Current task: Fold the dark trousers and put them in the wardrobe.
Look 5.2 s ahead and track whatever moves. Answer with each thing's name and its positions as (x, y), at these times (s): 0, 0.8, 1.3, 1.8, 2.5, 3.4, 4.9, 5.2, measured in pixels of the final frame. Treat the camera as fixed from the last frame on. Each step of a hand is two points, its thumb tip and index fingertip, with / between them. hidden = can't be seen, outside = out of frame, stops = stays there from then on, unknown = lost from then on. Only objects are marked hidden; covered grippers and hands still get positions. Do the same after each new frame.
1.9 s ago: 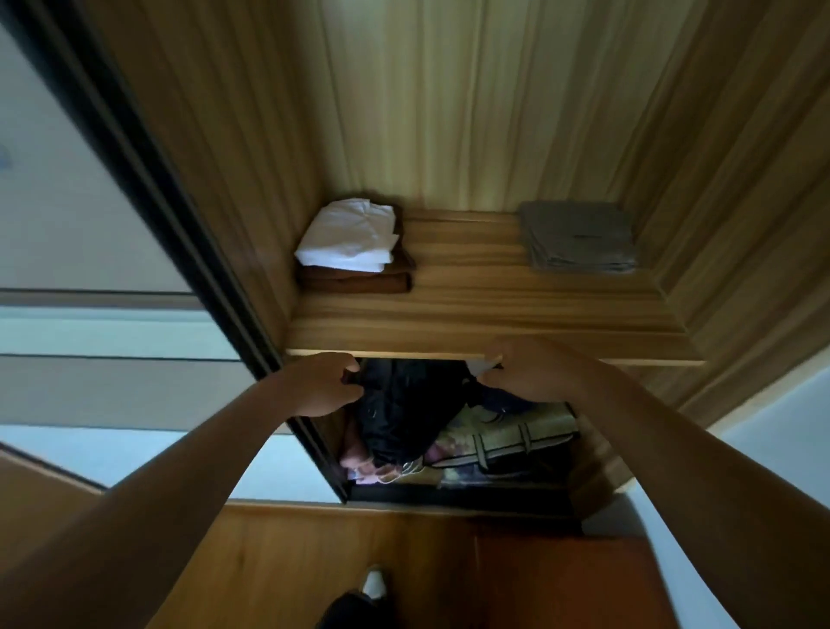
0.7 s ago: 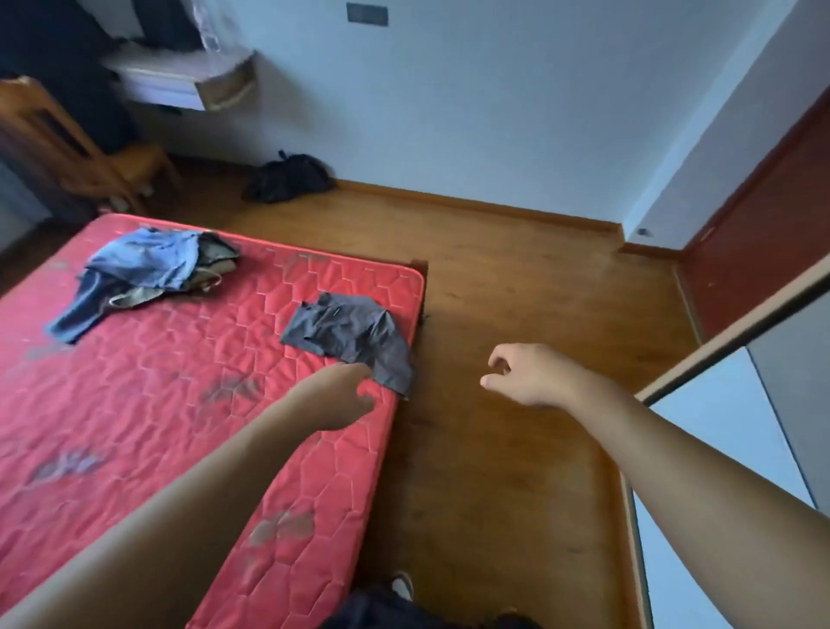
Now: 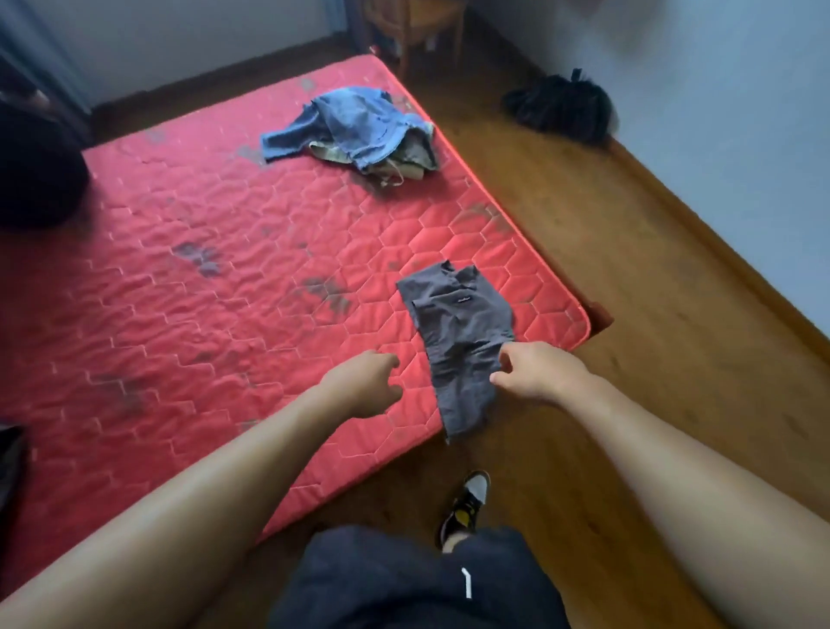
gray trousers: (459, 335) (459, 335) (458, 336) (380, 308) (79, 281) outside (88, 273) (109, 268)
left hand: (397, 386)/(395, 362) (437, 396)/(429, 384) (434, 395)/(430, 376) (274, 340)/(293, 332) outside outside outside outside
right hand: (490, 375)/(502, 366) (442, 325)/(417, 314) (446, 317)/(440, 313) (397, 251)/(407, 236) outside outside (193, 25)/outside outside

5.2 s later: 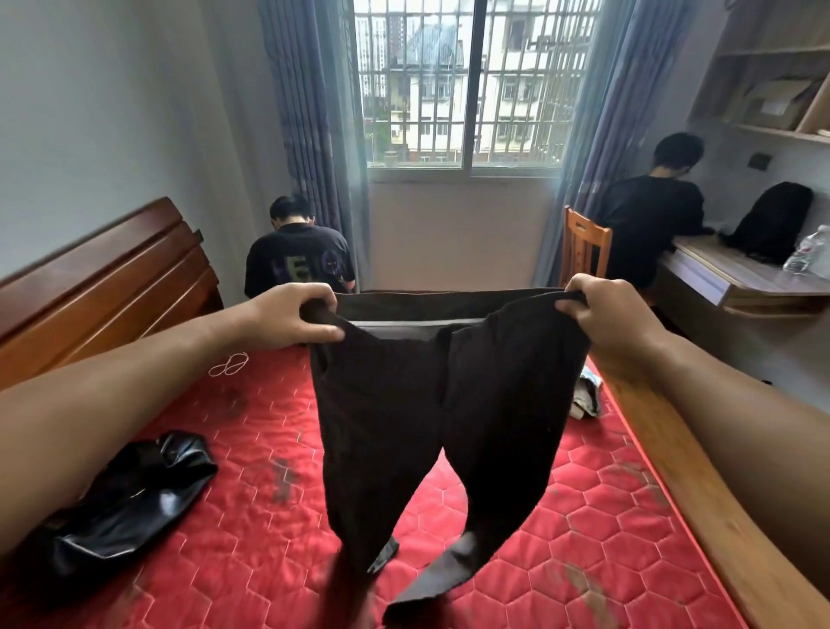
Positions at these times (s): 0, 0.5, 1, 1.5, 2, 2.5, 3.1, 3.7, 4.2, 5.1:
gray trousers: (445, 409) (430, 380) (451, 427) (443, 456) (406, 445) (409, 421) (440, 407) (431, 385) (424, 397) (437, 419)
left hand: (338, 331)/(332, 323) (305, 247)/(306, 247) (451, 313)/(451, 322) (426, 345)/(420, 331) (366, 310)/(364, 302) (332, 274)/(348, 229) (433, 281)/(441, 265) (432, 253)/(440, 231) (384, 263)/(396, 239) (461, 236)/(469, 224)
right hand: (558, 303)/(561, 306) (579, 244)/(585, 263) (457, 304)/(462, 321) (500, 336)/(489, 315) (484, 360)/(468, 313) (469, 298)/(484, 268) (486, 411)/(473, 383) (510, 355)/(499, 356) (505, 376)/(521, 385) (528, 431)/(552, 433)

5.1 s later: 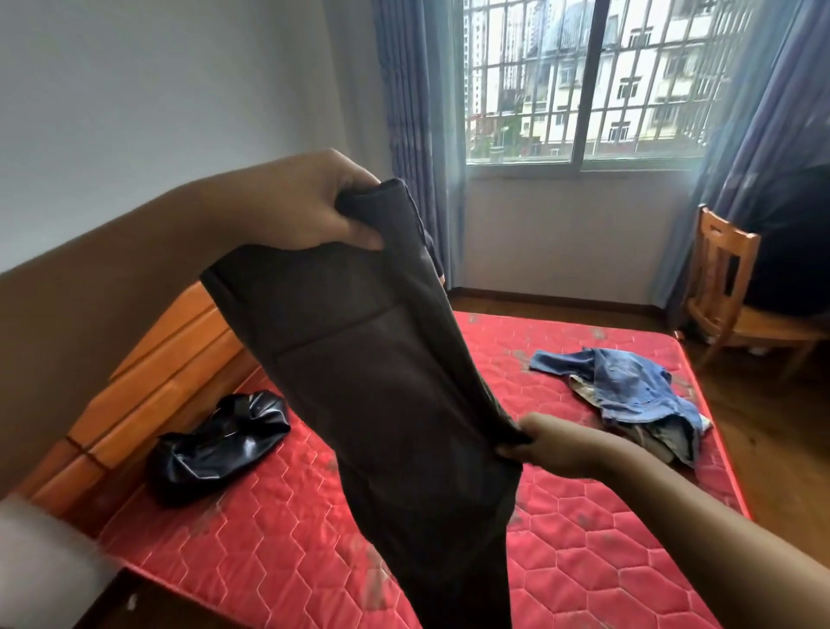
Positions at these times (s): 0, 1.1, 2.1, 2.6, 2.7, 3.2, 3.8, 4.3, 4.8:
gray trousers: (409, 421) (401, 401) (450, 516) (456, 486) (456, 486) (456, 486) (457, 487) (456, 510) (448, 529)
left hand: (381, 241)/(395, 229) (217, 280)/(214, 244) (410, 431)/(425, 421) (441, 388)/(434, 373) (435, 439)/(432, 424) (448, 497)/(445, 477) (434, 467)/(440, 459) (433, 543)/(435, 519) (409, 586)/(407, 571)
right hand: (502, 455)/(522, 463) (429, 324)/(414, 263) (497, 451)/(488, 436) (482, 393)/(493, 381) (476, 443)/(488, 439) (455, 503)/(467, 482) (452, 489)/(462, 470) (441, 560)/(455, 537) (456, 587)/(471, 587)

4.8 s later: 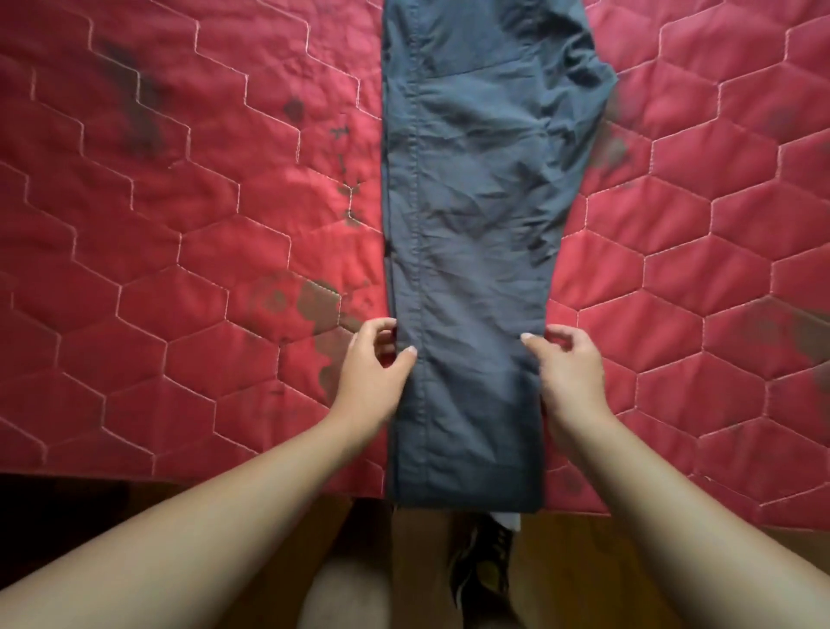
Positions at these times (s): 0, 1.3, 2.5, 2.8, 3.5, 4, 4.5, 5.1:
gray trousers: (473, 220) (468, 311) (473, 217) (470, 187) (469, 214) (477, 213) stops
left hand: (412, 348)/(398, 323) (415, 554)/(415, 515) (407, 311)/(406, 325) (416, 345)/(406, 338) (405, 422)/(419, 420) (436, 335)/(420, 281) (447, 242)/(433, 190) (464, 107)/(445, 56)
right hand: (513, 328)/(538, 316) (509, 549)/(515, 542) (567, 302)/(559, 310) (517, 365)/(532, 381) (505, 427)/(510, 430) (466, 317)/(487, 261) (485, 241)/(502, 184) (475, 103)/(492, 47)

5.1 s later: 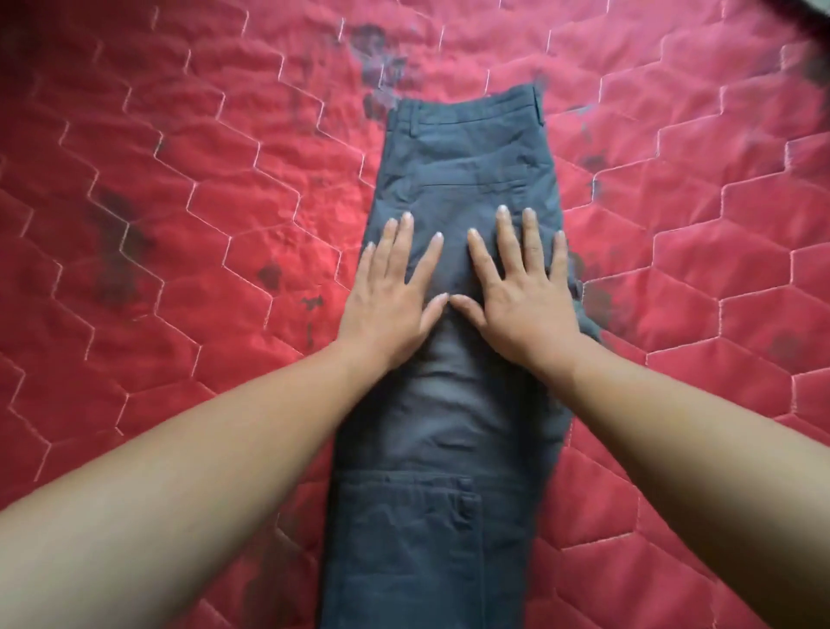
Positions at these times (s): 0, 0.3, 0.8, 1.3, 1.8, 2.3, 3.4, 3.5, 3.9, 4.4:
gray trousers: (454, 363) (454, 363) (454, 363) (454, 363) (463, 379) (461, 318) (454, 344) (454, 345) (457, 325) (459, 322)
left hand: (441, 298)/(428, 243) (438, 257)/(420, 234) (446, 198)/(428, 145) (386, 435)/(383, 397) (357, 504)/(351, 492) (370, 372)/(381, 377) (373, 376)/(387, 368) (378, 358)/(392, 341) (394, 192)/(392, 187) (358, 462)/(374, 452)
right hand: (454, 295)/(478, 238) (461, 258)/(475, 228) (458, 189)/(487, 136) (414, 438)/(441, 422) (453, 511)/(469, 508) (487, 352)/(472, 371) (463, 392)/(460, 385) (460, 372)/(454, 369) (481, 201)/(476, 206) (486, 454)/(467, 446)

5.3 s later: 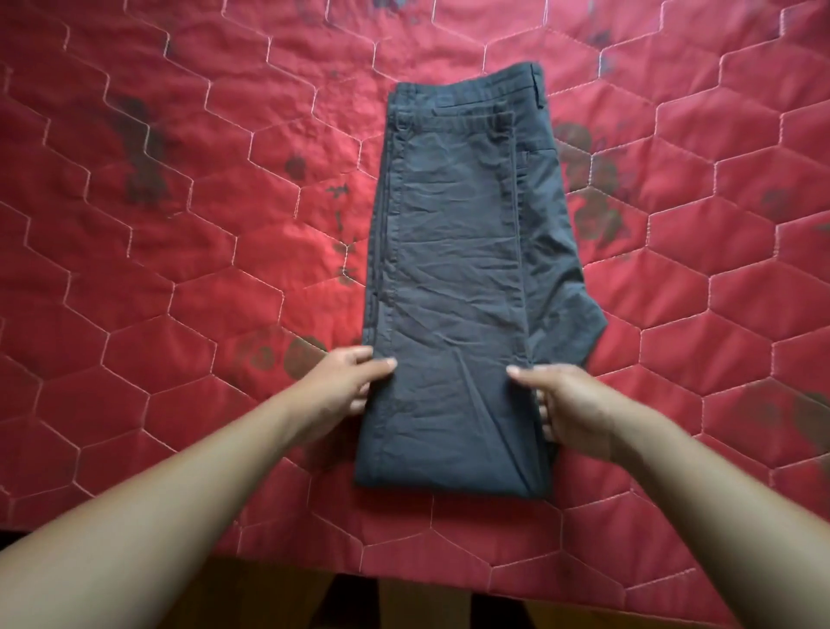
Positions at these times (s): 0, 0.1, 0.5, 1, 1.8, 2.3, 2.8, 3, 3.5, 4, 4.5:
gray trousers: (467, 292) (466, 292) (465, 282) (469, 274) (469, 274) (469, 274) (471, 283) (473, 282) (472, 213) (476, 204) (477, 168)
left hand: (397, 365)/(404, 363) (403, 298)/(410, 298) (405, 195)/(412, 172) (442, 159)/(428, 109) (420, 344)/(413, 289) (429, 441)/(426, 380) (352, 446)/(393, 414) (333, 450)/(383, 407) (391, 198)/(401, 186) (394, 221)/(402, 204) (397, 118)/(363, 72)
right hand: (497, 378)/(497, 385) (496, 312)/(493, 324) (497, 178)/(496, 199) (467, 160)/(490, 110) (472, 343)/(488, 285) (476, 459)/(482, 394) (549, 465)/(517, 416) (570, 460)/(526, 433) (552, 200)/(536, 193) (548, 234)/(540, 224) (547, 122)/(576, 81)

